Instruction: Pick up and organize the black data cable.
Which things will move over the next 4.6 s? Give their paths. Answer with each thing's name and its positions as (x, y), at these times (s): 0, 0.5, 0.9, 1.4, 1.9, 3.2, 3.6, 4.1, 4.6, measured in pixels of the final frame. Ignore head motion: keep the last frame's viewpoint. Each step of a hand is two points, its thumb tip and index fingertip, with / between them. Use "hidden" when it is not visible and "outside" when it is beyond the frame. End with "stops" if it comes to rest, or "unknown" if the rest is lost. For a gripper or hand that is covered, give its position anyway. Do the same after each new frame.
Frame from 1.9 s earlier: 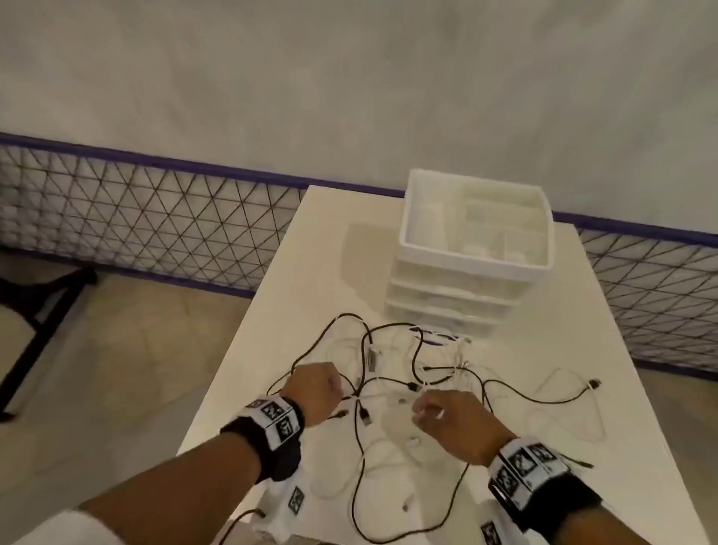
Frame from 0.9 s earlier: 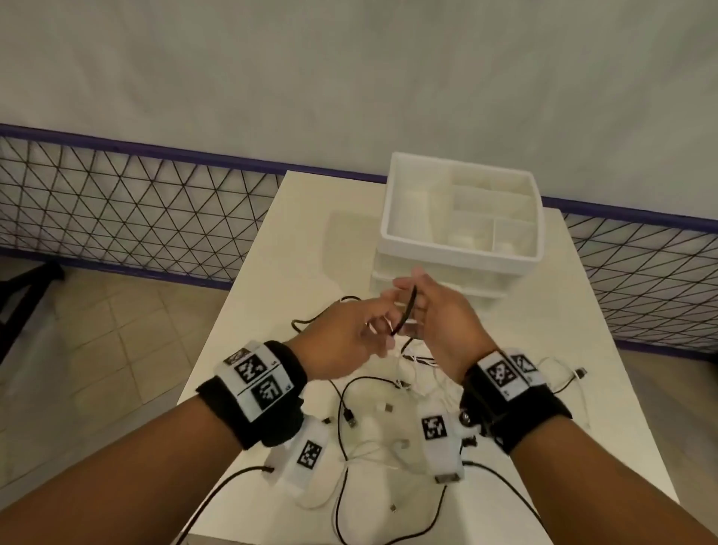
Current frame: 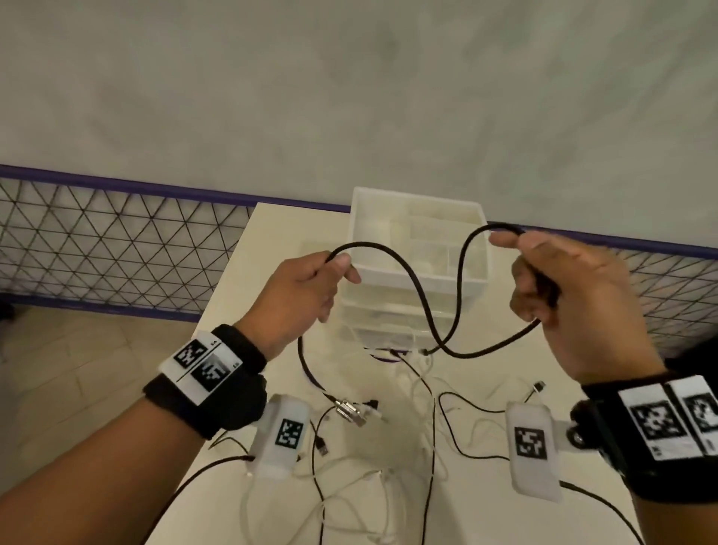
thick black data cable: (424, 298) (462, 379) (453, 277) (434, 341) (463, 375) (458, 242) (403, 358) (393, 392) (391, 393)
left hand: (342, 255)/(356, 280) (381, 349)/(368, 365) (363, 260)/(371, 289) (407, 286)/(426, 299) (393, 327)/(396, 313) (347, 268)/(368, 289) (335, 272)/(341, 287) (300, 458)/(295, 451) (279, 414)/(261, 400)
right hand: (532, 240)/(504, 242) (583, 227)/(549, 245) (582, 278)/(568, 258) (427, 324)/(403, 270) (422, 299)/(416, 305) (493, 273)/(490, 255) (368, 468)/(369, 454) (402, 433)/(400, 428) (381, 498)/(373, 460)

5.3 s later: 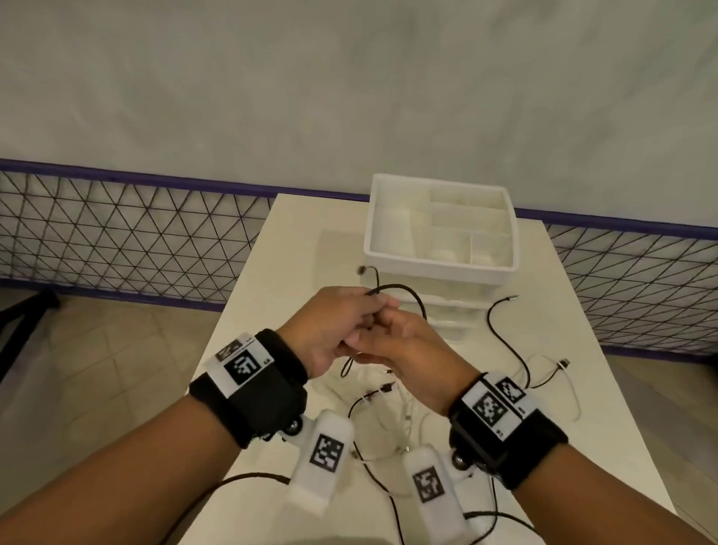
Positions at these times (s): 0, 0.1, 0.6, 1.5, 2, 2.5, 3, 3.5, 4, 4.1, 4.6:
thick black data cable: (415, 297) (411, 297) (434, 336) (402, 376) (357, 314) (385, 342) (328, 324) (379, 322) (353, 359) (338, 345) (370, 344)
long thin black data cable: (394, 506) (394, 506) (394, 506) (490, 470) (379, 333) (417, 322) (437, 256) (397, 104) (404, 286) (407, 274) (456, 356)
short thin black data cable: (350, 362) (369, 361) (458, 339) (438, 354) (422, 330) (404, 303) (339, 281) (405, 280) (376, 319) (356, 306) (385, 362)
left hand: (385, 301)/(400, 311) (378, 292)/(390, 304) (384, 294)/(391, 329) (350, 331)/(348, 352) (351, 321)/(368, 334) (346, 275)/(352, 297) (270, 202)/(259, 236) (362, 200)/(347, 218) (348, 265)/(336, 269) (301, 246)/(293, 247) (326, 326)/(333, 339)
right hand: (346, 338)/(341, 323) (355, 333)/(350, 326) (450, 270)/(452, 290) (350, 466)/(358, 435) (384, 337)/(377, 330) (419, 334)/(410, 351) (502, 274)/(493, 288) (419, 265)/(399, 269) (433, 300)/(419, 304) (470, 307)/(462, 323) (499, 372)/(486, 368)

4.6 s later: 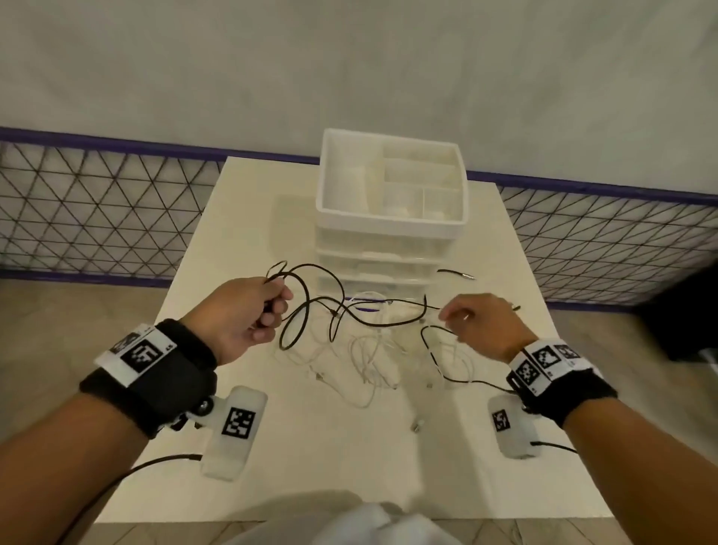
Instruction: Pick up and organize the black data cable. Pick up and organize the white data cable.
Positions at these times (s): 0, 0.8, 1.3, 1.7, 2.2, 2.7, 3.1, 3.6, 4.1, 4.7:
thick black data cable: (325, 300) (359, 266) (294, 290) (281, 293) (278, 304) (299, 319) (276, 339) (300, 313) (337, 271) (341, 277)
long thin black data cable: (404, 301) (412, 365) (354, 400) (387, 389) (384, 391) (440, 367) (433, 366) (381, 381) (419, 426) (383, 131)
short thin black data cable: (339, 315) (328, 279) (317, 244) (308, 271) (299, 297) (285, 292) (276, 289) hidden hidden (355, 206)
white data cables: (376, 360) (364, 355) (371, 255) (368, 317) (339, 232) (376, 333) (378, 323) (330, 298) (359, 295) (360, 224)
left hand: (279, 284)/(287, 297) (358, 271)/(361, 293) (225, 132)/(217, 175) (256, 174)/(249, 186) (258, 191)/(247, 208) (282, 283)/(285, 300) (229, 297)/(238, 315) (306, 260)/(304, 283) (369, 186)/(358, 229) (253, 233)/(262, 247)
right hand: (451, 321)/(438, 318) (349, 306)/(350, 312) (427, 270)/(422, 282) (426, 244)/(419, 262) (432, 237)/(430, 256) (346, 393)/(347, 383) (334, 357)/(340, 365) (339, 293)/(335, 311) (309, 229)/(317, 200) (433, 203)/(445, 225)

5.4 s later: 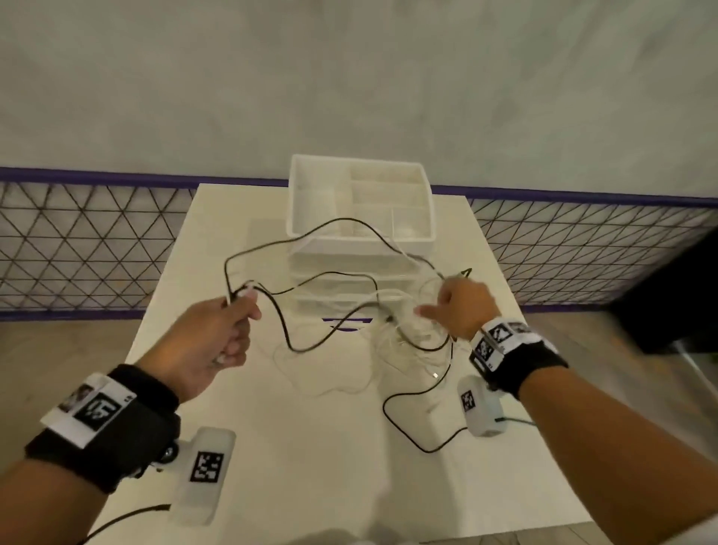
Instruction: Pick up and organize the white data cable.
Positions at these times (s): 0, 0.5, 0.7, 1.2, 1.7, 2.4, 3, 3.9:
thick black data cable: (320, 342) (303, 342) (339, 315) (286, 306) (311, 318) (274, 294) (293, 327) (335, 344)
long thin black data cable: (359, 221) (388, 417) (425, 346) (439, 392) (415, 399) (434, 392) (408, 419) (370, 374)
white data cables: (387, 309) (342, 301) (336, 278) (353, 284) (340, 275) (316, 239) (322, 347) (299, 299)
left hand: (256, 291)/(255, 315) (274, 267)/(281, 294) (324, 269)/(330, 294) (172, 162)/(181, 182) (291, 227)/(302, 240) (172, 140)/(179, 162) (243, 270)/(250, 289) (304, 242)/(320, 262)
right hand: (414, 306)/(441, 308) (379, 343)/(373, 349) (353, 272)/(349, 278) (416, 314)/(419, 331) (361, 285)/(364, 293) (432, 299)/(442, 325) (400, 379)/(391, 388) (316, 266)/(305, 261)

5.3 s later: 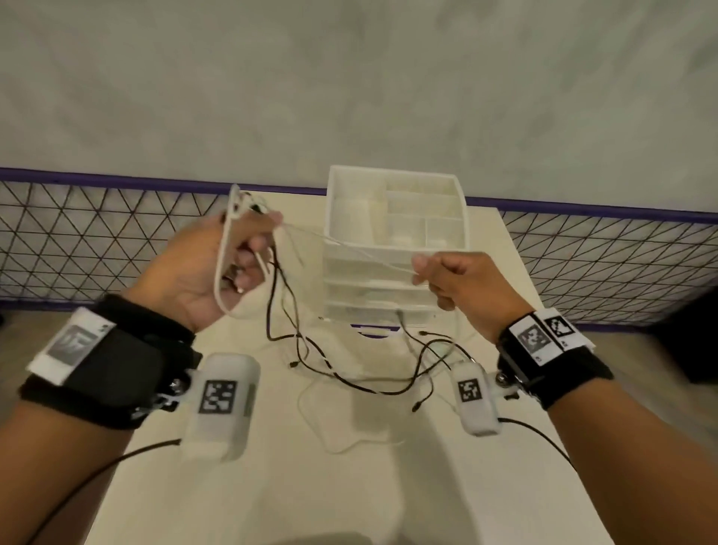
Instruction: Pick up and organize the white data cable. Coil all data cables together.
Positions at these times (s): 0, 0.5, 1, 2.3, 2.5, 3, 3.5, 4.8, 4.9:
thick black data cable: (320, 360) (312, 368) (333, 376) (354, 381) (352, 378) (337, 361) (344, 382) (348, 375) (350, 376)
long thin black data cable: (429, 382) (372, 372) (367, 381) (353, 303) (341, 286) (291, 284) (313, 260) (326, 275) (325, 280)
white data cables: (342, 245) (312, 239) (317, 353) (338, 349) (325, 350) (326, 378) (322, 370) (332, 361) (329, 361)
left hand: (281, 222)/(272, 222) (240, 211)/(235, 214) (277, 278)/(281, 284) (306, 270)/(305, 294) (299, 225)/(301, 248) (254, 241)/(260, 253) (290, 239)/(299, 250) (281, 249)/(285, 265) (285, 251)/(288, 267)
right hand: (415, 253)/(415, 281) (490, 281)/(475, 273) (386, 425)/(388, 407) (387, 371)/(380, 372) (410, 378)/(402, 360) (402, 347)/(400, 348) (416, 386)/(433, 385) (397, 392)/(398, 384) (378, 398)/(382, 392)

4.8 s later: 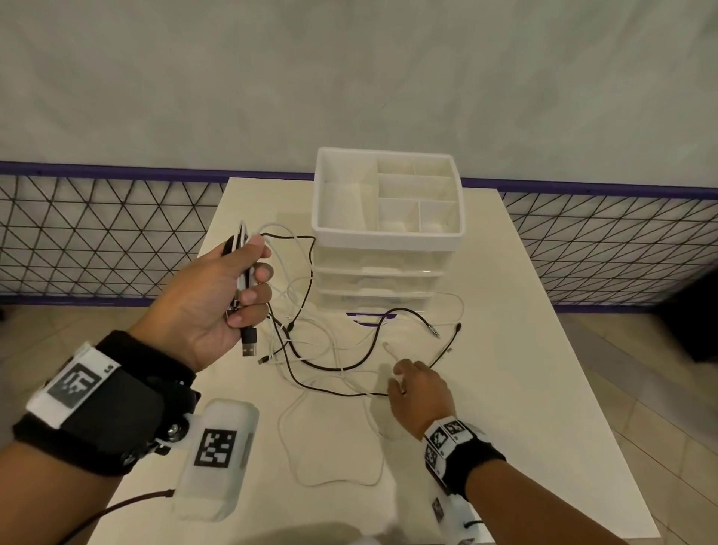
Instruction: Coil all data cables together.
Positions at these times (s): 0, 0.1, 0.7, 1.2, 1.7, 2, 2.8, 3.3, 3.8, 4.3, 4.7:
thick black data cable: (337, 369) (339, 369) (335, 367) (332, 369) (330, 374) (338, 384) (308, 252) (334, 303) (348, 252) (290, 233) (279, 230)
long thin black data cable: (311, 264) (310, 270) (306, 268) (301, 275) hidden hidden hidden hidden hidden hidden hidden
white data cables: (320, 354) (316, 354) (318, 350) (321, 353) (323, 297) (329, 325) (308, 242) (328, 308) (363, 263) (306, 253) (300, 251)
left hand: (262, 238)/(267, 255) (266, 240)/(270, 257) (267, 247)/(270, 263) (279, 271)/(282, 285) (317, 242)/(323, 258) (336, 279)/(333, 312) (234, 212)/(233, 239) (291, 357)/(265, 277) (313, 215)/(302, 247) (227, 177)/(230, 209) (244, 194)/(246, 225)
right hand: (393, 381)/(394, 372) (373, 387)/(378, 381) (437, 369)/(438, 361) (434, 356)/(439, 361) (342, 268)/(336, 270) (324, 305)/(338, 296) (324, 293)/(330, 304) (346, 305)/(361, 319) (388, 313)/(392, 321) (455, 342)/(449, 354) (441, 350)/(452, 306)

